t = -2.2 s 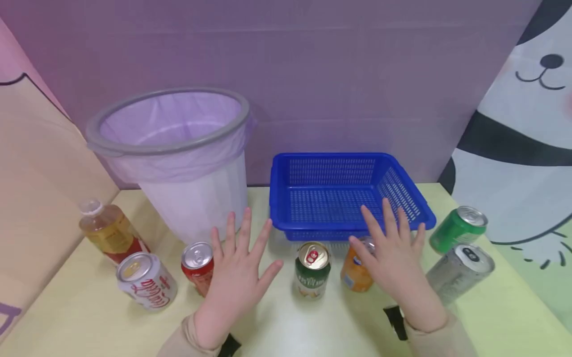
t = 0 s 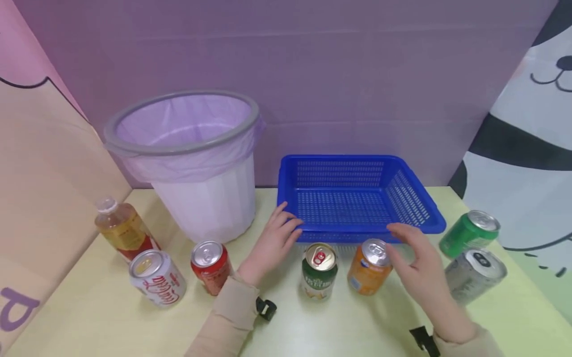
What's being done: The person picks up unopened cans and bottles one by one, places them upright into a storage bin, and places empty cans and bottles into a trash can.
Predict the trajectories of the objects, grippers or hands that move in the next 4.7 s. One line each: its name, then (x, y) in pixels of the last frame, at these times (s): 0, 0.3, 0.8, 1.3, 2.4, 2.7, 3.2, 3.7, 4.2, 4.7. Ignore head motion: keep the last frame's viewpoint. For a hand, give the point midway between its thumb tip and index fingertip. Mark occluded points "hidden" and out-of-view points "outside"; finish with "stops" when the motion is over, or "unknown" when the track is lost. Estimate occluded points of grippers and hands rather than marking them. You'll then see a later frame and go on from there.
orange soda can: (370, 267) (370, 267) (370, 266) (370, 266) (370, 266) (370, 266) (372, 265) (382, 258) (387, 248) (385, 229)
right hand: (387, 237) (376, 240) (369, 249) (366, 260) (365, 262) (365, 261) (368, 257) (377, 250) (383, 236) (382, 217)

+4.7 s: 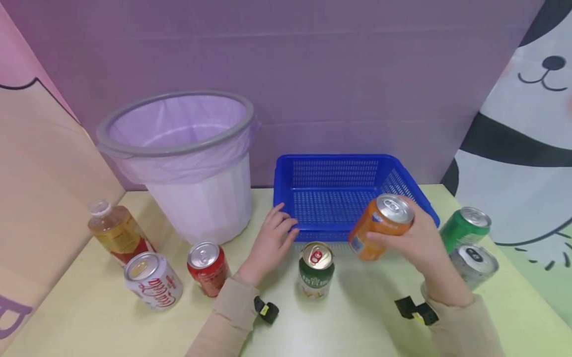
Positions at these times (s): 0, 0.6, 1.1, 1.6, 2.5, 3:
orange soda can: (381, 227) (378, 207) (377, 184) (383, 162) (394, 158) (390, 154)
right hand: (378, 215) (377, 193) (375, 169) (380, 146) (390, 143) (385, 140)

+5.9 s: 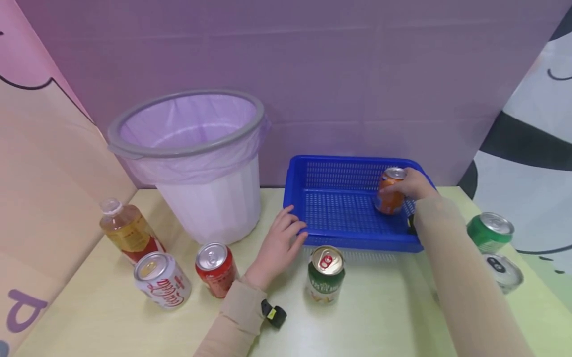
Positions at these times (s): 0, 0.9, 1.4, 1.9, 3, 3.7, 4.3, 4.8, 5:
right hand: (391, 184) (394, 181) (399, 168) (372, 180) (373, 226) (373, 228) (354, 240) (334, 258) (331, 261)

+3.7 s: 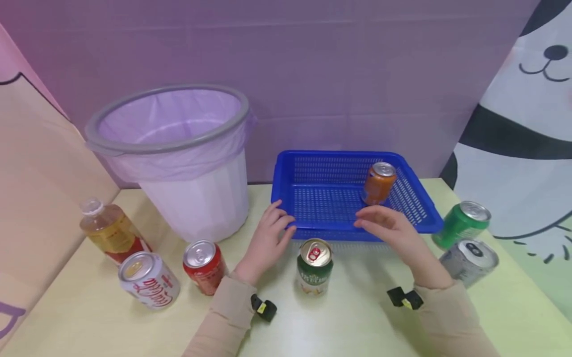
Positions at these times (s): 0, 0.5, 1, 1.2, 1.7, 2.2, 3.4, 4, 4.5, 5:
right hand: (359, 220) (341, 232) (323, 251) (320, 254) (314, 261) stops

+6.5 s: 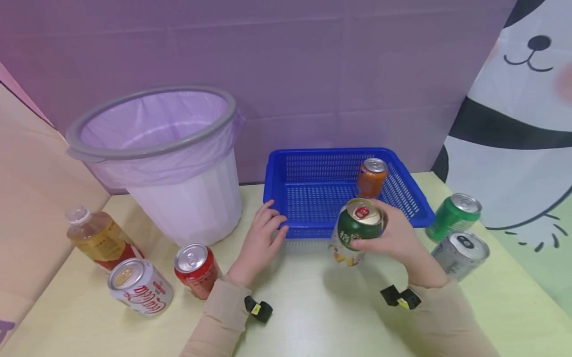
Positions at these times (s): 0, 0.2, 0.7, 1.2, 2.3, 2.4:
green and white can with gold top: (355, 232) (363, 227) (380, 218) (386, 211) (374, 155) hidden
right hand: (352, 225) (360, 217) (379, 206) (388, 196) (370, 140) unknown

